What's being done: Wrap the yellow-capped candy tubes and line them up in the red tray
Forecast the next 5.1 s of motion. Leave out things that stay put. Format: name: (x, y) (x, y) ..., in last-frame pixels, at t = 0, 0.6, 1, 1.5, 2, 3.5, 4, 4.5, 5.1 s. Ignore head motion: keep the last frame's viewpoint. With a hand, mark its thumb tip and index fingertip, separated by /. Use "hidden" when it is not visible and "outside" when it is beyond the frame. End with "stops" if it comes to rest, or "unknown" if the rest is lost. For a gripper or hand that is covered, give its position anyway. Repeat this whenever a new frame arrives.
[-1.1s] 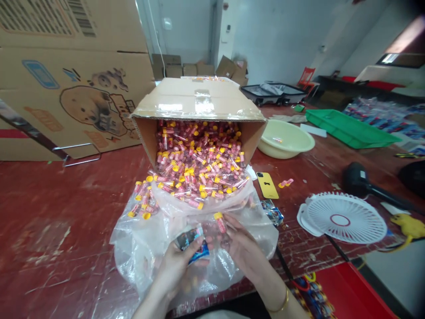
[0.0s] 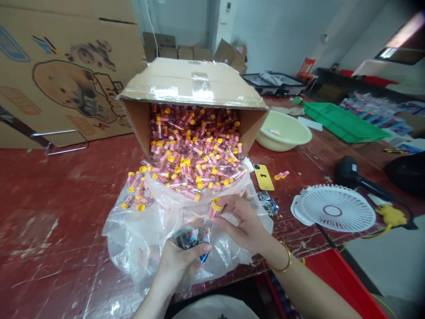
stack of blue printed wrappers: (193, 241) (195, 242) (192, 232) (197, 233) (198, 233) hidden (199, 238) (195, 235) (195, 238)
yellow-capped pink candy tube: (214, 210) (211, 215) (207, 231) (213, 235) (215, 237) hidden hidden hidden hidden
yellow-capped pink candy tube: hidden hidden hidden hidden hidden hidden hidden (214, 204) (212, 215)
left hand: (211, 244)/(204, 230) (211, 241)/(205, 240) (210, 227)/(208, 222) (215, 233)/(214, 228) (217, 235)/(213, 226) unknown
right hand: (217, 221)/(216, 207) (212, 222)/(215, 209) (202, 270)/(206, 221) (205, 263)/(211, 222) (207, 263)/(213, 224) unknown

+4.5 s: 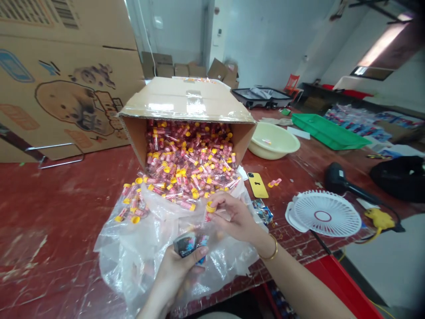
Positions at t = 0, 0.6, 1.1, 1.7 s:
yellow-capped pink candy tube: (209, 213) (206, 224) (209, 235) (214, 242)
left hand: (208, 245)/(203, 247) (209, 248)/(205, 244) (210, 235)/(211, 231) (215, 240)/(213, 237)
right hand: (213, 216)/(212, 210) (210, 227)/(210, 221) (215, 237)/(215, 227) (208, 269)/(212, 230)

